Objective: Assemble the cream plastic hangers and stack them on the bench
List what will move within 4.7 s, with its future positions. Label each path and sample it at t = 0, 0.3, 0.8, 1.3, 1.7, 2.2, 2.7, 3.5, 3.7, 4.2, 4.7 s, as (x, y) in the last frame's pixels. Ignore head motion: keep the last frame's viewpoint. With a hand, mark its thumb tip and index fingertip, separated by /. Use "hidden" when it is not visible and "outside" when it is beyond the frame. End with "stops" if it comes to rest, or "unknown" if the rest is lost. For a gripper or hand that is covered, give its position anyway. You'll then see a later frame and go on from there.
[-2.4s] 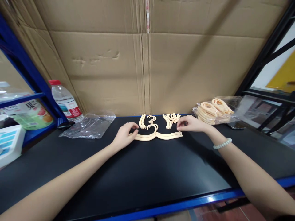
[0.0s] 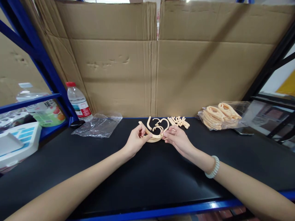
cream plastic hanger hook: (166, 126) (169, 124) (166, 127) (165, 127) (166, 126) (166, 126) (166, 127) (167, 128) (165, 129) (157, 131) (160, 131)
left hand: (154, 135)/(142, 135) (153, 136)/(145, 142) (152, 138)/(148, 147) (153, 140)/(150, 148) (154, 141)/(151, 149) (156, 138)/(148, 138) (155, 137)/(152, 133) (158, 138)/(153, 135) (157, 137)/(152, 135) (162, 142)/(155, 138) (160, 141)/(157, 140)
right hand: (163, 133)/(168, 131) (164, 133)/(165, 128) (163, 137)/(163, 137) (162, 136)/(163, 138) (161, 135)/(165, 137) (161, 135)/(164, 138) (161, 136)/(165, 138) (160, 137)/(166, 139) (159, 137)/(164, 139) (167, 124)/(165, 127) (172, 130)/(170, 132)

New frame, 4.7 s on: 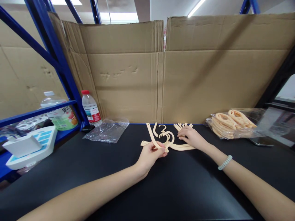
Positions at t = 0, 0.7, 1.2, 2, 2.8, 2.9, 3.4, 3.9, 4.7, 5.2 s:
cream plastic hanger arm: (153, 139) (153, 139) (153, 139) (155, 139) (156, 139) (156, 138) (145, 131) (150, 134) (156, 146) (155, 145)
cream plastic hanger hook: (168, 138) (168, 137) (166, 139) (165, 143) (167, 139) (167, 139) (159, 126) (167, 127) (168, 138) (168, 138)
cream plastic hanger arm: (178, 129) (179, 126) (178, 133) (171, 136) (171, 136) (172, 135) (178, 134) (179, 138) (180, 147) (180, 147)
left hand: (168, 149)/(164, 147) (169, 151)/(165, 148) (168, 151)/(161, 144) (168, 155)/(161, 147) (169, 153)/(163, 146) (169, 153)/(163, 146) (157, 135)/(154, 134) (147, 134)/(145, 132) (149, 153)/(146, 150) (151, 154)/(151, 149)
right hand: (179, 137)/(177, 139) (179, 130)/(179, 129) (171, 144)/(170, 135) (169, 148)/(167, 141) (170, 148)/(171, 146) (169, 148)/(171, 145) (178, 136)/(178, 133) (184, 138)/(187, 138) (192, 151)/(192, 151) (189, 153)/(186, 147)

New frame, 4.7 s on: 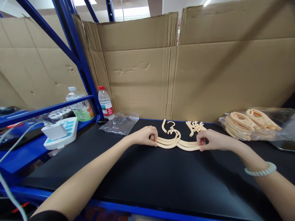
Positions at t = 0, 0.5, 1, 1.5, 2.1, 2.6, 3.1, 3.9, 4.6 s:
cream plastic hanger arm: (163, 126) (163, 126) (163, 126) (163, 126) (163, 126) (163, 126) (163, 126) (154, 124) (170, 130)
cream plastic hanger hook: (173, 125) (173, 125) (173, 125) (173, 125) (173, 125) (173, 125) (173, 123) (197, 120) (191, 124)
left hand: (158, 146)/(155, 143) (160, 148)/(160, 143) (168, 148)/(169, 144) (168, 148)/(169, 144) (166, 146)/(169, 144) (161, 132)/(164, 132) (159, 131)/(166, 127) (156, 127)/(157, 129) (171, 135)/(169, 130)
right hand: (201, 148)/(201, 148) (198, 150)/(195, 144) (189, 150)/(188, 145) (189, 148)/(188, 144) (188, 146)/(188, 143) (189, 136)/(187, 133) (173, 124)/(170, 125) (195, 118)/(192, 119) (189, 134)/(194, 134)

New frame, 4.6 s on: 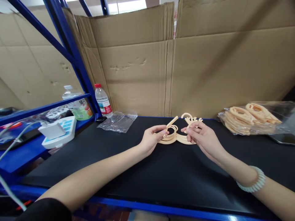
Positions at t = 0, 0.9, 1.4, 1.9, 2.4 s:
cream plastic hanger arm: (168, 126) (163, 136) (164, 140) stops
cream plastic hanger hook: (188, 119) (188, 129) (186, 130) (182, 131) (183, 132)
left hand: (168, 131)/(166, 127) (176, 141)/(169, 140) (177, 143)/(172, 145) stops
right hand: (186, 130)/(192, 130) (180, 139)/(181, 140) (179, 140)/(180, 141) (177, 141)/(178, 142) (178, 142)/(180, 143)

